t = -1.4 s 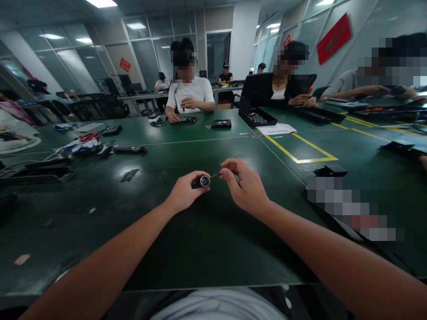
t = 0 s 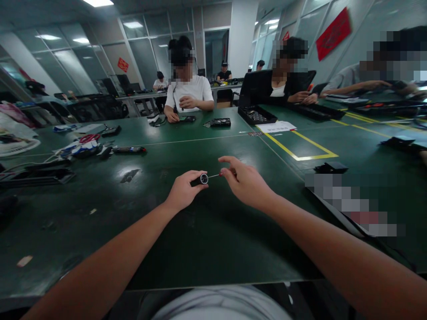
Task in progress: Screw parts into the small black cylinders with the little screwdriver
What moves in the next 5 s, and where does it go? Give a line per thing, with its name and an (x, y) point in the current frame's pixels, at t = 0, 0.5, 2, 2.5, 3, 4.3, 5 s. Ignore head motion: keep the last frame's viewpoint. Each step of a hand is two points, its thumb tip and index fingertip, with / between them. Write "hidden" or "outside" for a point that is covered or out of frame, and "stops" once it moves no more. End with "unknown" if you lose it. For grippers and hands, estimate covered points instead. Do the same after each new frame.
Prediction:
small red-handled screwdriver: (221, 174) (222, 174) (221, 175) (221, 176) (221, 176) (228, 166) (226, 168)
right hand: (223, 170)/(217, 162) (222, 171)/(216, 163) (223, 167)/(219, 160) (223, 168)/(217, 162) (225, 168)/(219, 163) (231, 155)/(230, 161) (229, 158)/(228, 162)

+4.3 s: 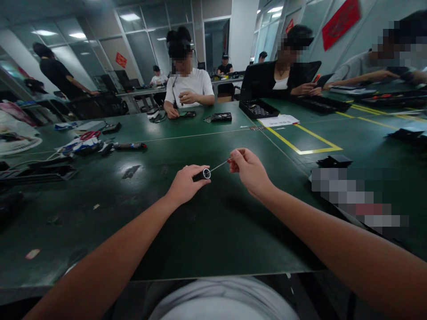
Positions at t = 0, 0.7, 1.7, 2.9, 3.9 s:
small red-handled screwdriver: (228, 161) (226, 163) (223, 164) (227, 163) (240, 148)
small round connector insert: hidden hidden hidden (209, 175) (229, 177)
left hand: (209, 181)/(211, 168) (209, 181)/(210, 167) (207, 179)/(208, 166) (208, 180)/(208, 167) (223, 171)/(217, 172)
right hand: (232, 150)/(231, 156) (230, 153)/(229, 157) (226, 159)/(224, 160) (230, 157)/(229, 160) (248, 143)/(244, 145)

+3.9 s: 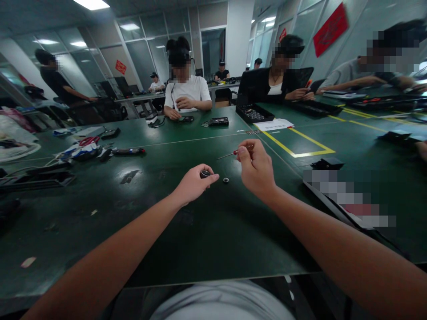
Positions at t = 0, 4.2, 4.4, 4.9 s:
small black cylinder with silver rim: hidden (34, 200) (93, 176) (205, 178)
small red-handled screwdriver: (235, 153) (223, 167) stops
left hand: (219, 175)/(213, 175) (40, 192)/(53, 187) (93, 171)/(101, 168) (207, 180)/(212, 174)
right hand: (242, 148)/(239, 149) (225, 161)/(223, 163) (223, 162)/(222, 164) (223, 163)/(218, 158)

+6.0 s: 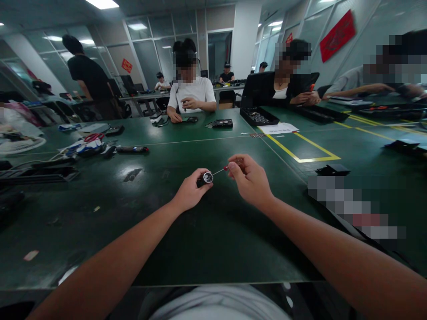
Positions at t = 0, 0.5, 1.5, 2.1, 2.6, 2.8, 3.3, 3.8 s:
small black cylinder with silver rim: (206, 179) (204, 179) (206, 180) (205, 180) (207, 181) (205, 179) (203, 174) (232, 178)
small red-handled screwdriver: (226, 168) (223, 173) (225, 175) (225, 176) (232, 167) (235, 165) (239, 155) (247, 144)
small round connector insert: hidden hidden hidden hidden hidden (212, 179) (246, 184) (246, 184)
left hand: (212, 184)/(211, 175) (210, 183)/(211, 172) (211, 186)/(214, 174) (210, 185)/(213, 173) (213, 186)/(215, 173) (211, 184)/(213, 171) (210, 180)/(210, 168) (245, 184)/(239, 181)
right hand: (230, 163)/(228, 162) (228, 167)/(222, 163) (227, 165)/(221, 167) (228, 165)/(225, 166) (239, 153)/(233, 163) (242, 150)/(238, 161) (247, 148)/(242, 151) (255, 145)/(249, 140)

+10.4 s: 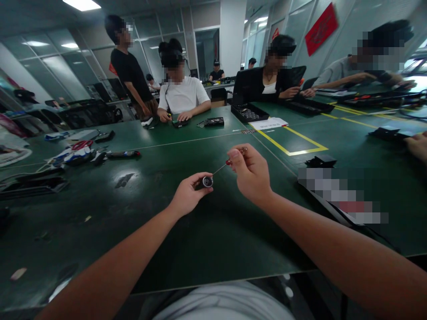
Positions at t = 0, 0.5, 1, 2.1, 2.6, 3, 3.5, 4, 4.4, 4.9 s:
small red-handled screwdriver: (228, 162) (215, 170) (212, 173) (216, 170) (216, 175) (216, 175) (215, 177) (224, 166) (221, 165) (217, 170)
left hand: (213, 190)/(212, 176) (209, 186)/(209, 173) (206, 184)/(206, 172) (207, 186)/(208, 174) (207, 187)/(208, 174) (207, 187)/(209, 175) (206, 185)/(207, 174) stops
right hand: (231, 150)/(228, 158) (216, 167)/(213, 169) (216, 169)/(213, 168) (220, 166)/(214, 160) (218, 167)/(212, 157) (218, 166)/(213, 163) (216, 169)/(216, 166) (227, 152)/(225, 161) (225, 154)/(223, 160) (223, 160)/(218, 163)

